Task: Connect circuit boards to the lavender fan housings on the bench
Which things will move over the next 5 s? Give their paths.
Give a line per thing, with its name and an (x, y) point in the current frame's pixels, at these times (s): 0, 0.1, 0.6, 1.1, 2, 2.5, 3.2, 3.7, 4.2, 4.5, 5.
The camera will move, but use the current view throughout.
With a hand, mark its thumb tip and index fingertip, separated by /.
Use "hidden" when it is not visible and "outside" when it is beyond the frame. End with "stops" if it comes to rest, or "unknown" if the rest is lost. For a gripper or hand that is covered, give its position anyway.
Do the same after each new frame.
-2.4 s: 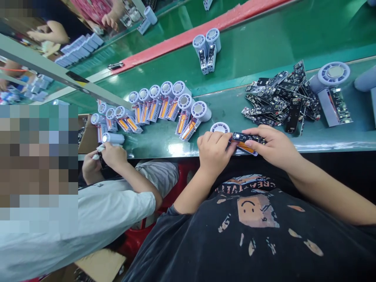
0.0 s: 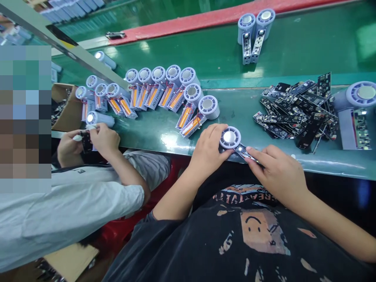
lavender fan housing: (236, 145) (236, 145) (236, 143) (240, 144) (243, 147) (242, 145) (238, 142) (239, 144) (236, 144) (239, 144) outside
black circuit board: (248, 154) (249, 154) (251, 150) (251, 151) (256, 150) (255, 149) (253, 150) (252, 149) (252, 150) (248, 149) outside
left hand: (230, 147)/(229, 128) (231, 148)/(227, 131) (232, 148)/(227, 133) (239, 151)/(245, 142) (245, 151)/(249, 143) (246, 150)/(248, 144) (232, 146)/(230, 123) (239, 155)/(237, 127) (236, 149)/(237, 128) (231, 154)/(225, 124) (226, 150)/(225, 129)
right hand: (249, 157)/(247, 150) (250, 157)/(249, 150) (251, 153)/(248, 148) (251, 153)/(249, 148) (263, 154)/(260, 150) (254, 156)/(250, 149) (252, 156)/(247, 151) (252, 157)/(247, 152) (252, 157)/(245, 150) (247, 157)/(246, 143) outside

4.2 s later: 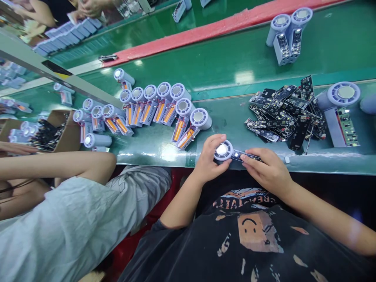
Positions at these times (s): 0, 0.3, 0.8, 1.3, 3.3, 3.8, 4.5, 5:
lavender fan housing: (230, 154) (232, 153) outside outside hidden hidden hidden hidden
black circuit board: (246, 157) (242, 157) outside outside hidden hidden hidden hidden
lavender fan housing: (194, 127) (194, 127) (194, 127) (194, 127) (223, 131) (235, 139) (255, 153) (246, 152)
black circuit board: hidden hidden hidden hidden hidden hidden (220, 167) (229, 157)
left hand: (231, 157)/(229, 137) (227, 162)/(217, 135) (222, 159)/(218, 138) (225, 158)/(228, 145) (222, 130)/(232, 125) unknown
right hand: (247, 163)/(240, 157) (243, 163)/(241, 150) outside outside unknown

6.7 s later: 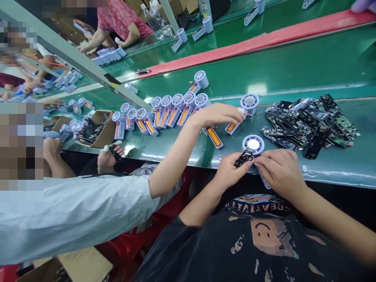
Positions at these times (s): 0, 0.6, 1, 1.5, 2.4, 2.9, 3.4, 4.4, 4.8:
black circuit board: (243, 159) (242, 158) (243, 161) (245, 159) (244, 159) (241, 162) (243, 165) (245, 167) (240, 166)
left hand: (253, 162)/(251, 162) (252, 161)/(251, 160) (252, 165)/(250, 163) (258, 162)/(250, 167) (248, 162)/(247, 158) (245, 164)/(237, 157) (243, 161)/(244, 158) (246, 168)/(252, 161) (243, 169)/(248, 156)
right hand: (257, 161)/(255, 162) (258, 161)/(255, 162) (256, 162)/(253, 164) (255, 163)/(251, 164) (258, 160)/(256, 163) (256, 159)/(255, 162) (256, 159)/(255, 163) (254, 159)/(255, 164) (265, 166)/(263, 153)

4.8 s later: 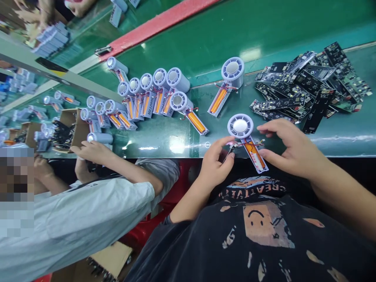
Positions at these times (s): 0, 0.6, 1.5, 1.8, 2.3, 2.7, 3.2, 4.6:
black circuit board: (229, 152) (234, 158) (233, 152) (232, 150) (233, 148) (233, 147) (235, 149) (237, 149)
left hand: (232, 154)/(236, 140) (238, 161)/(247, 147) (238, 157)/(253, 145) (239, 155)/(242, 155) (241, 150)/(242, 158) (242, 151)/(241, 164) (242, 152)/(236, 139) (245, 152)/(243, 157)
right hand: (256, 148)/(253, 134) (256, 147)/(253, 143) (257, 147)/(256, 150) (249, 153)/(249, 156) (242, 156)/(242, 154) (250, 156)/(241, 156) (248, 152)/(246, 152) (246, 152)/(244, 153)

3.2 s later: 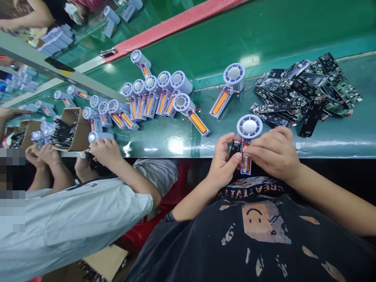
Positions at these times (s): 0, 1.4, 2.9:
left hand: (242, 152)/(236, 140) (245, 152)/(243, 157) (246, 160)/(246, 142)
right hand: (248, 152)/(246, 152) (246, 152)/(244, 153) (250, 143)/(252, 150)

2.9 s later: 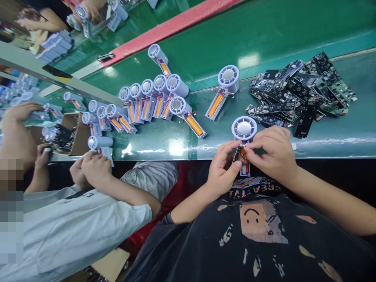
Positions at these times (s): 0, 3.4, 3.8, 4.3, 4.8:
lavender fan housing: (244, 141) (241, 130) (246, 129) stops
black circuit board: (236, 154) (229, 136) (232, 139) (233, 139) (231, 143)
left hand: (242, 162)/(241, 144) (240, 142)/(236, 147) (235, 143)/(231, 134) (238, 143)/(237, 147) (238, 146)/(234, 133)

